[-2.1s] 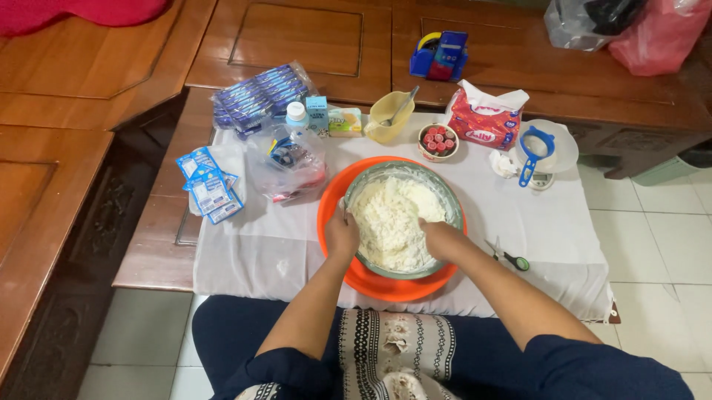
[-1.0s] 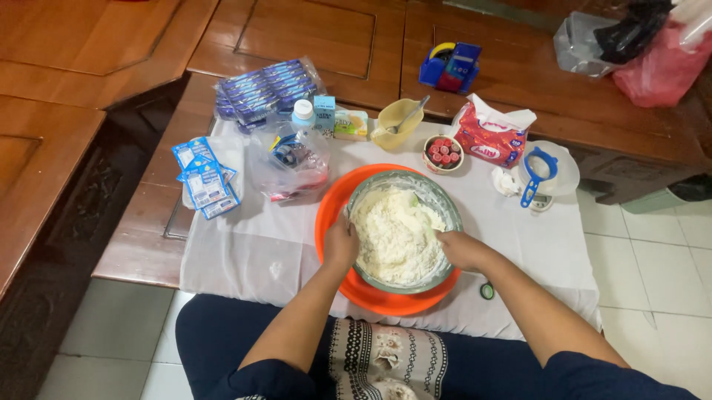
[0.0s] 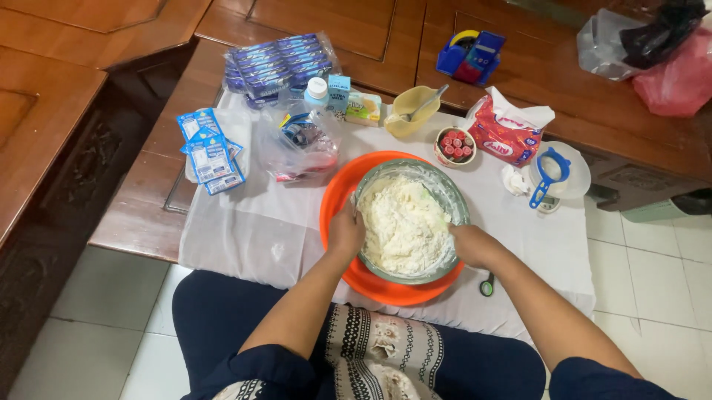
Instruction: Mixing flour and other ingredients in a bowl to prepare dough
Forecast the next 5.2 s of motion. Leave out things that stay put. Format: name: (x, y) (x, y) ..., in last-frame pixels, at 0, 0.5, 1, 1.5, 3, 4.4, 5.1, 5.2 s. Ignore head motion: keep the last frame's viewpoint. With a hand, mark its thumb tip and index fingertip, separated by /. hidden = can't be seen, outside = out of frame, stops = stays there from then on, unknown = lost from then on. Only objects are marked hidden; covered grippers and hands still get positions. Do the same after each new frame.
green spatula: (445, 219) (455, 227) (450, 227) (448, 223) (435, 248) hidden (420, 218) (419, 217)
left hand: (359, 213)/(354, 197) (357, 213)/(348, 195) (361, 213)/(354, 200) (356, 208)/(346, 190) (358, 188)/(355, 195) (352, 200)/(346, 198) stops
right hand: (461, 238)/(452, 229) (473, 248)/(465, 246) (464, 238)/(454, 231) (462, 241)/(450, 237) (452, 269)/(442, 263) (443, 213)/(436, 202) (433, 240)/(427, 220) (438, 244)/(428, 223)

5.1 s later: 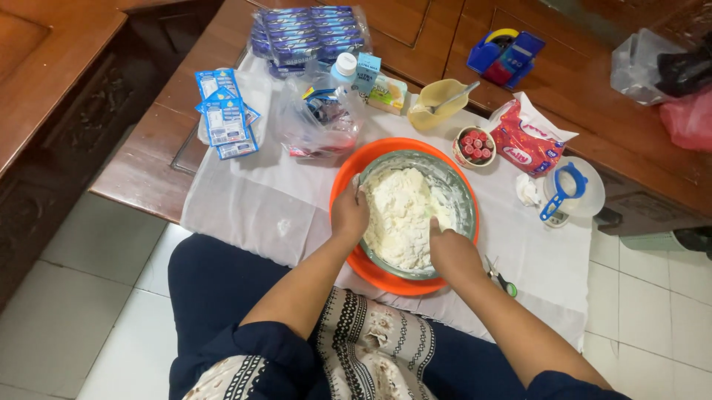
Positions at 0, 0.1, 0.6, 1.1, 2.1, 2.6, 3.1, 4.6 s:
green spatula: (432, 217) (432, 216) (419, 219) (459, 219) (453, 224) (454, 221) (435, 222) (431, 227)
left hand: (365, 191)/(359, 178) (365, 190)/(359, 176) (366, 189)/(359, 176) (365, 188)/(359, 176) (360, 217)/(353, 219) (365, 191)/(362, 171) (362, 186)/(356, 176) (358, 190)/(351, 178)
right hand: (443, 242)/(438, 220) (448, 247)/(440, 223) (436, 262)/(433, 238) (483, 254)/(475, 240) (465, 246)/(461, 246) (462, 236)/(457, 226) (463, 253)/(449, 234) (468, 255)/(456, 242)

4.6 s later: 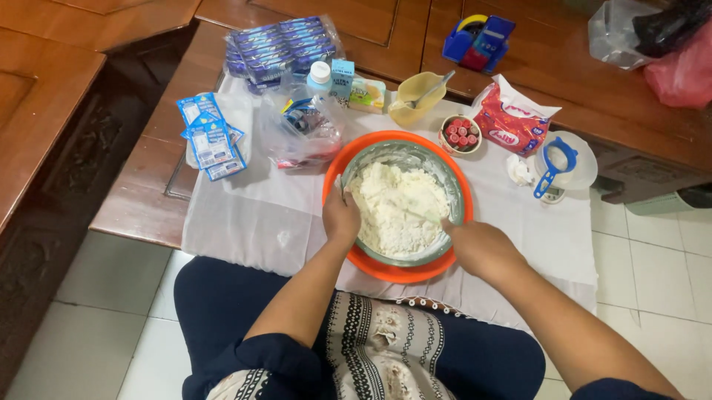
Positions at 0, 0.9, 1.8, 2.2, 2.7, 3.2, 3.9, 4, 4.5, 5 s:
green spatula: (424, 218) (444, 201) (455, 219) (443, 221) (426, 225) (432, 200) (438, 197) (430, 196) (422, 212) (415, 205)
left hand: (349, 192)/(342, 181) (352, 193)/(347, 175) (352, 192)/(346, 174) (355, 193)/(350, 178) (355, 194)/(346, 173) (351, 198)/(346, 199) (353, 197)/(348, 178) (353, 196)/(347, 177) (349, 191)/(343, 182) (361, 216)/(357, 220)
right hand: (462, 239)/(451, 229) (450, 226)/(451, 215) (469, 239)/(469, 239) (436, 222)/(428, 209) (460, 256)/(444, 236) (462, 223)/(450, 210) (442, 218)/(444, 210) (438, 215)/(438, 208) (461, 245)/(443, 223) (442, 225)/(436, 214)

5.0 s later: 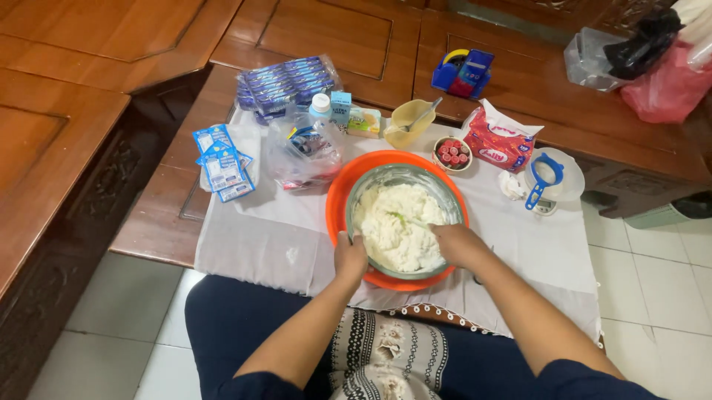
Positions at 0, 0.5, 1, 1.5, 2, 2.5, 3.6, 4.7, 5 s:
metal mixing bowl of dough: (404, 221) (404, 227) (405, 226) (404, 224) (403, 222) (406, 222) (399, 250) (397, 246) (391, 245)
green spatula: (414, 222) (445, 207) (424, 215) (428, 224) (421, 231) (446, 222) (444, 257) stops
left hand: (363, 234)/(360, 238) (354, 211)/(346, 200) (358, 213)/(352, 202) (356, 207)/(351, 200) (355, 206)/(349, 196) (353, 204)/(350, 195) (358, 215)/(349, 211) (358, 214)/(350, 217) (349, 214)/(343, 219)
right hand: (441, 240)/(434, 230) (467, 225)/(466, 227) (438, 230)/(428, 218) (469, 250)/(451, 230) (451, 253)/(437, 237) (462, 256)/(461, 248) (460, 280)/(449, 264) (500, 254)/(506, 246) (531, 292)/(545, 286)

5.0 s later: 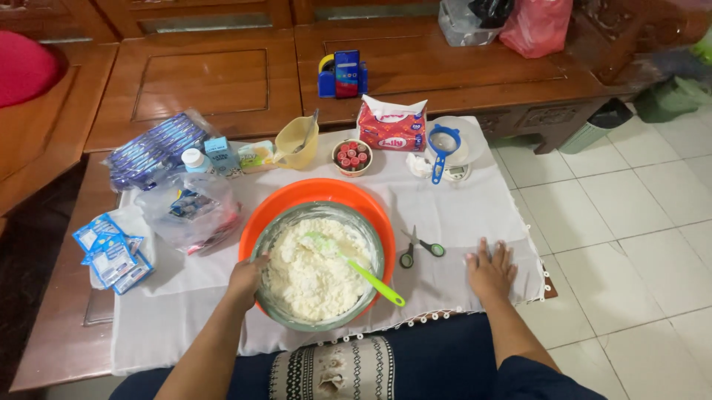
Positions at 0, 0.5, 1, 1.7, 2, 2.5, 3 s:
metal mixing bowl of dough: (318, 266) (320, 257) (323, 257) (320, 255) (329, 252) (321, 257) (316, 259)
green spatula: (358, 270) (358, 270) (352, 253) (341, 267) (339, 281) stops
black and green scissors: (417, 246) (417, 246) (417, 246) (417, 246) (417, 246) (440, 251) (465, 222)
left hand: (263, 253)/(264, 259) (264, 253)/(264, 257) (254, 262)/(233, 253) (285, 271)/(276, 259) (281, 279)/(268, 267) (275, 284)/(267, 281) (266, 283)/(271, 283)
right hand: (469, 253)/(483, 240) (478, 249)/(492, 231) (379, 269)/(381, 248) (361, 279)/(358, 273) (402, 247)/(408, 248) (437, 252)/(447, 242) (459, 229)/(467, 232)

